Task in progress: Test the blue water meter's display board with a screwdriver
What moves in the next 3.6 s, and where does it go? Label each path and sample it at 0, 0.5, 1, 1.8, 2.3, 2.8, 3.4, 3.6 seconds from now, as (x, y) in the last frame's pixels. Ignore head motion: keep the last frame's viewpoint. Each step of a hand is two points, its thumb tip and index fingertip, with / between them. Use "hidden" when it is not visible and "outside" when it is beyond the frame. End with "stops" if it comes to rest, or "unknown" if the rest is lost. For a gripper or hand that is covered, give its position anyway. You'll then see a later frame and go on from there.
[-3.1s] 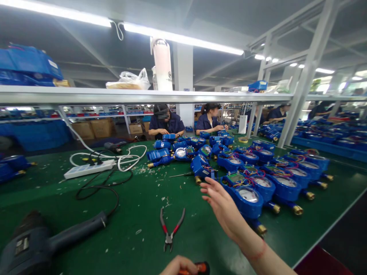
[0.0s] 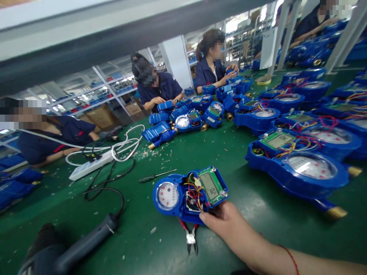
right hand: (197, 214)/(192, 197) (194, 215)/(191, 199) (197, 219)/(191, 197) (193, 224)/(190, 197) (195, 225)/(190, 198) (194, 219)/(190, 200) (194, 220)/(191, 206) (195, 222)/(191, 204)

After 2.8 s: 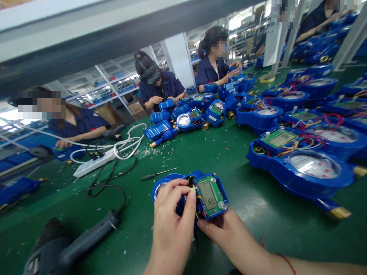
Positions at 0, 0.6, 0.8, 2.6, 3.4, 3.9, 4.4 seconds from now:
blue water meter with display board: (189, 198) (189, 198) (188, 199) hidden hidden (183, 209) (185, 208)

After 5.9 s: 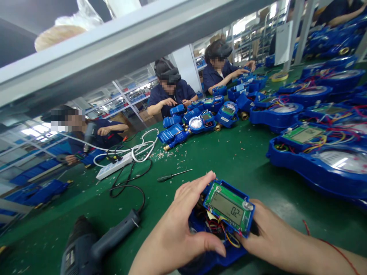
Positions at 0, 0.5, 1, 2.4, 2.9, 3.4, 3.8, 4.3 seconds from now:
left hand: (230, 256)/(214, 176) (220, 228)/(215, 181) (218, 229)/(216, 185) (214, 222)/(211, 185) (212, 217)/(210, 184) (211, 215)/(211, 181) (211, 214)/(215, 179) (204, 205)/(207, 188)
right hand: (239, 235)/(216, 226) (236, 233)/(218, 229) (237, 235)/(216, 221) (233, 229)/(214, 216) (229, 229)/(211, 217) (234, 230)/(212, 214) (231, 233)/(211, 218) (224, 221)/(210, 202)

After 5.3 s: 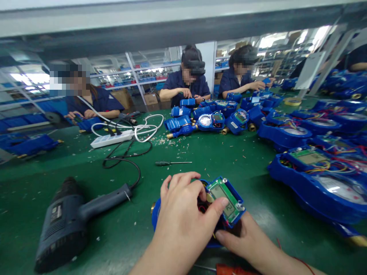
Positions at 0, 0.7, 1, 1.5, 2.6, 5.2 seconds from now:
blue water meter with display board: (198, 212) (186, 226) (172, 229) (175, 230) (178, 231) (174, 226)
left hand: (215, 197)/(205, 207) (178, 214)/(182, 226) (169, 217)/(173, 225) (173, 234)/(176, 228) (179, 229)/(178, 222) (175, 229)/(177, 219)
right hand: (213, 231)/(205, 210) (202, 248)/(200, 229) (187, 253)/(188, 227) (190, 254)/(191, 229) (192, 254)/(193, 233) unknown

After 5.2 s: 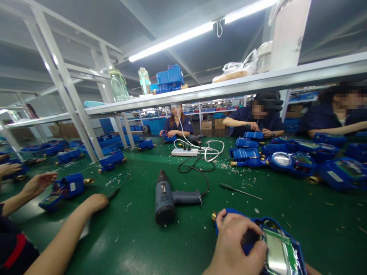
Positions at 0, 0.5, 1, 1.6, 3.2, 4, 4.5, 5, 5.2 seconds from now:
left hand: (261, 248)/(265, 239) (263, 249)/(268, 241) (263, 247)/(268, 239) (252, 232)/(255, 219) (252, 248)/(267, 237) (251, 249)/(267, 241) (262, 246)/(270, 241) (256, 243)/(268, 238) (264, 247)/(269, 227)

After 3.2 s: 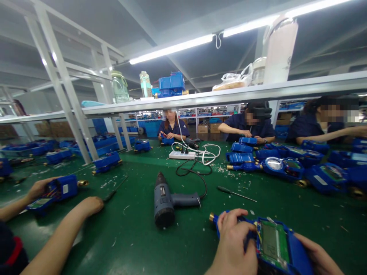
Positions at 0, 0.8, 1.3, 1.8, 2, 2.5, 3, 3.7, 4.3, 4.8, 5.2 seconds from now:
blue water meter with display board: (259, 243) (258, 242) (262, 243) (261, 244) (260, 247) (258, 243) (257, 238) stops
left hand: (250, 246)/(263, 235) (248, 247)/(264, 238) (259, 244)/(266, 238) (254, 241)/(264, 236) (261, 244)/(265, 225) (263, 248)/(265, 242) (257, 230)/(258, 226) (253, 225)/(255, 231) (270, 236)/(275, 239) (277, 240)/(282, 250) (270, 233)/(276, 241)

